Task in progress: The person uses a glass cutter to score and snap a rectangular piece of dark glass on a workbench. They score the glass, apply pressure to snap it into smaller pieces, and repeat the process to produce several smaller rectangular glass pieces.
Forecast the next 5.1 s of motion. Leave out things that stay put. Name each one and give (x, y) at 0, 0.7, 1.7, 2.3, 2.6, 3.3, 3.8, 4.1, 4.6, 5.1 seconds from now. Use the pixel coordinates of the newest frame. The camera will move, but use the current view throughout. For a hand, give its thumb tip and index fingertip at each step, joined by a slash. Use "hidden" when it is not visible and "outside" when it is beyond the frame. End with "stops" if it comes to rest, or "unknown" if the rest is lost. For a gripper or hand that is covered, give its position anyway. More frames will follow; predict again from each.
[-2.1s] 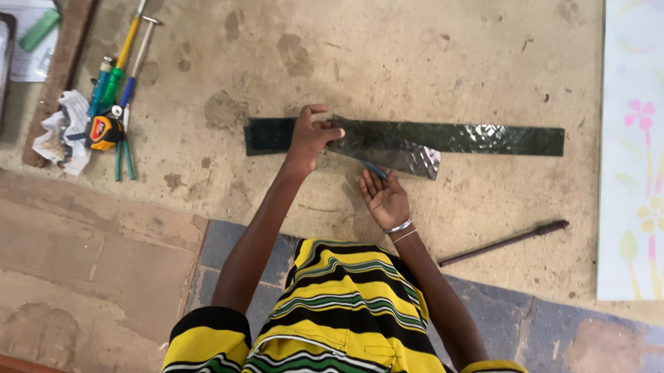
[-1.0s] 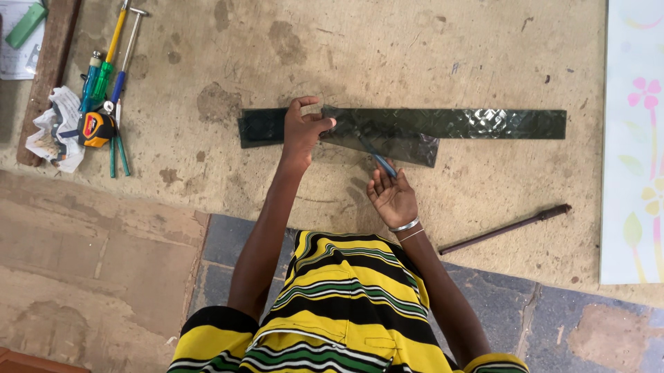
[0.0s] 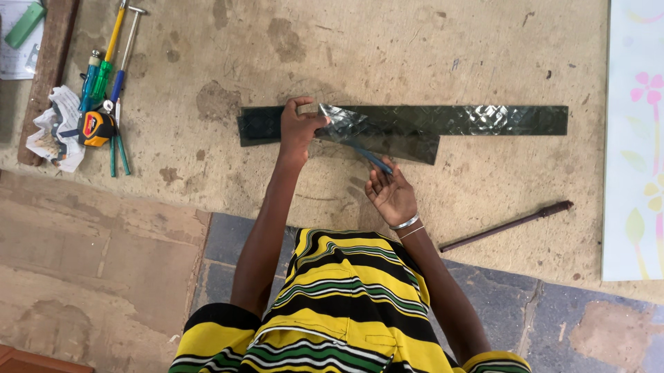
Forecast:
blue glass cutter: (370, 156) (374, 157) (361, 162) (363, 162) (379, 169) (391, 175) (404, 179) (412, 186) (415, 192) (412, 181)
rectangular dark glass piece: (376, 136) (375, 137) (391, 136) (391, 136) (391, 136) (396, 138) (401, 144) (407, 153) (411, 164) (410, 169)
left hand: (327, 120)/(312, 99) (327, 119)/(311, 100) (271, 117)/(249, 101) (303, 127)/(288, 94) (353, 138)/(366, 97) (360, 149)/(391, 108) (377, 162)/(400, 114) (382, 175)/(389, 129) (390, 195)/(384, 149) (382, 181)/(370, 166)
right hand: (400, 167)/(386, 161) (401, 167)/(387, 161) (395, 169)/(379, 165) (396, 168)/(380, 164) (410, 177)/(395, 172) (423, 186)/(408, 180) (430, 195)/(417, 185) (434, 200)/(421, 190) stops

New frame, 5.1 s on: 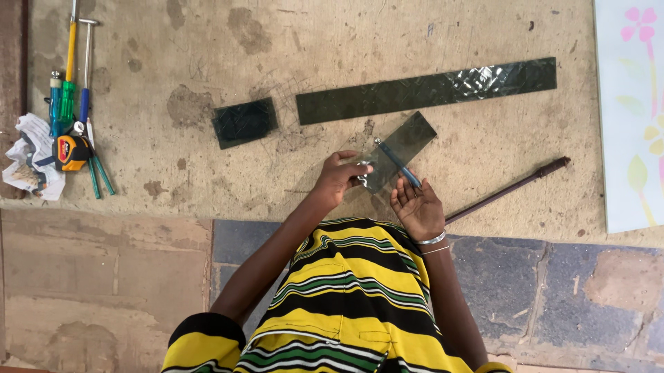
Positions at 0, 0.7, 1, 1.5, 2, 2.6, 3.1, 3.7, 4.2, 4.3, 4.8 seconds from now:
blue glass cutter: (398, 164) (393, 145) (383, 143) (383, 144) (378, 143) (379, 148) (380, 149) (389, 149) (389, 151) (391, 151) (414, 147)
rectangular dark glass piece: (395, 151) (374, 105) (361, 108) (358, 111) (358, 114) (357, 115) (357, 117) (355, 111) stops
small dark glass rectangle: hidden hidden hidden hidden hidden hidden hidden (320, 133) (238, 123) (235, 122) (230, 123)
left hand: (367, 167)/(355, 153) (339, 150)/(324, 135) (333, 151)/(317, 139) (332, 151)/(316, 141) (333, 151)/(317, 142) (333, 152)/(317, 143) (335, 152)/(318, 144) (310, 139)/(292, 132) (240, 124)/(217, 121) (242, 128)/(218, 121) (364, 138)/(333, 108)
right hand: (426, 180)/(411, 172) (428, 157)/(408, 150) (419, 152)/(400, 147) (417, 153)/(398, 148) (413, 153)/(395, 148) (412, 155)/(395, 151) (413, 156)/(396, 151) (421, 158)/(406, 154) (422, 159)/(406, 155) (423, 159)/(407, 155) (444, 164)/(430, 156)

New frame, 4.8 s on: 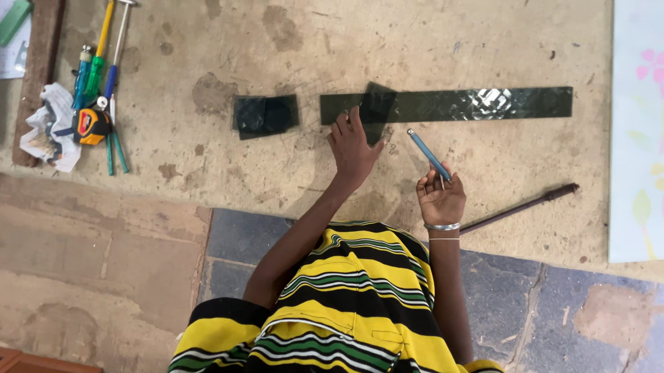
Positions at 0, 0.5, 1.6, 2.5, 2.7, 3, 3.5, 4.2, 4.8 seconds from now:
blue glass cutter: (428, 154) (427, 156) (425, 156) (400, 162) (400, 159) (399, 161) (400, 161) (400, 157) (405, 158)
rectangular dark glass piece: (375, 113) (370, 131) (365, 153) (376, 141) stops
left hand: (381, 141)/(355, 108) (374, 164)/(354, 124) (364, 165)/(346, 142) (369, 154)/(351, 138) stops
right hand: (457, 174)/(444, 165) (455, 174)/(441, 165) (454, 173)/(439, 165) (429, 168)/(413, 164) (430, 168)/(413, 162) (430, 168)/(413, 163) (430, 168)/(415, 163) (434, 166)/(416, 161) (438, 167)/(421, 161)

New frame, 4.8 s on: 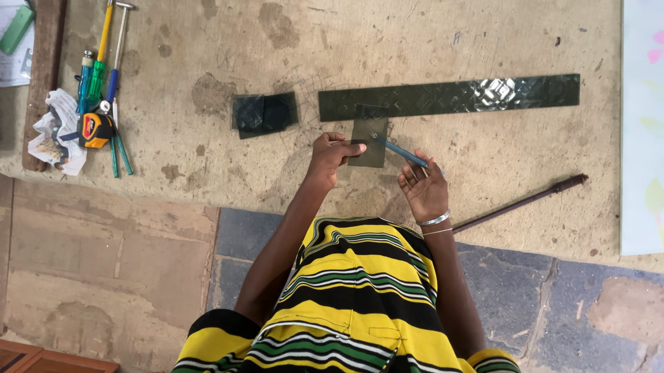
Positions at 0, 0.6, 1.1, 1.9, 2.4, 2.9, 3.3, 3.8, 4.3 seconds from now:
blue glass cutter: (402, 151) (402, 149) (401, 150) (389, 149) (388, 145) (391, 148) (407, 152) (430, 149) (431, 147)
rectangular dark glass piece: (369, 136) (366, 134) (364, 133) (366, 132) (368, 134) (370, 146) (355, 139) (365, 116) (369, 115)
left hand: (361, 148)/(343, 136) (358, 145)/(341, 135) (356, 144)/(339, 134) (358, 143)/(342, 135) (360, 144)/(343, 136) (361, 142)/(346, 134) (351, 134)/(334, 123) (360, 118)/(345, 103) (390, 126)/(354, 97)
right hand: (435, 159)/(418, 154) (437, 160)/(419, 154) (435, 159)/(417, 154) (424, 158)/(405, 152) (424, 156)/(405, 150) (424, 158)/(405, 152) (441, 160)/(424, 154) (466, 163)/(448, 155) (467, 162)/(451, 154)

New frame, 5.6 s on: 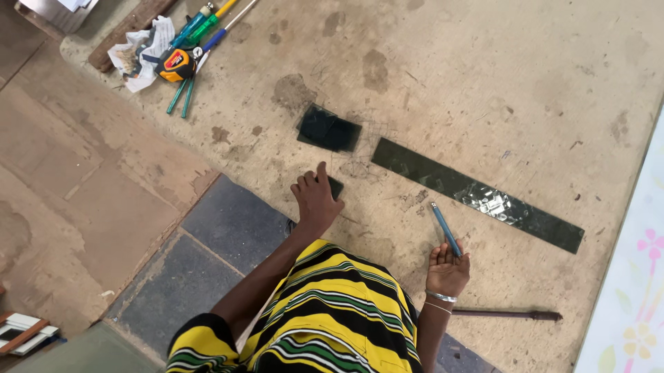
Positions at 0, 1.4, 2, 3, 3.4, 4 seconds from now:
rectangular dark glass piece: (329, 188) (326, 120) hidden hidden hidden hidden
stack of dark glass pieces: (329, 130) (336, 134) (341, 135) (335, 133) stops
small dark glass square: (330, 189) (326, 121) hidden hidden hidden hidden
left hand: (339, 201)/(321, 163) (332, 135)/(319, 86) (332, 152)/(359, 105) (330, 151)/(349, 109) (329, 151)/(346, 104) (322, 149)/(342, 103)

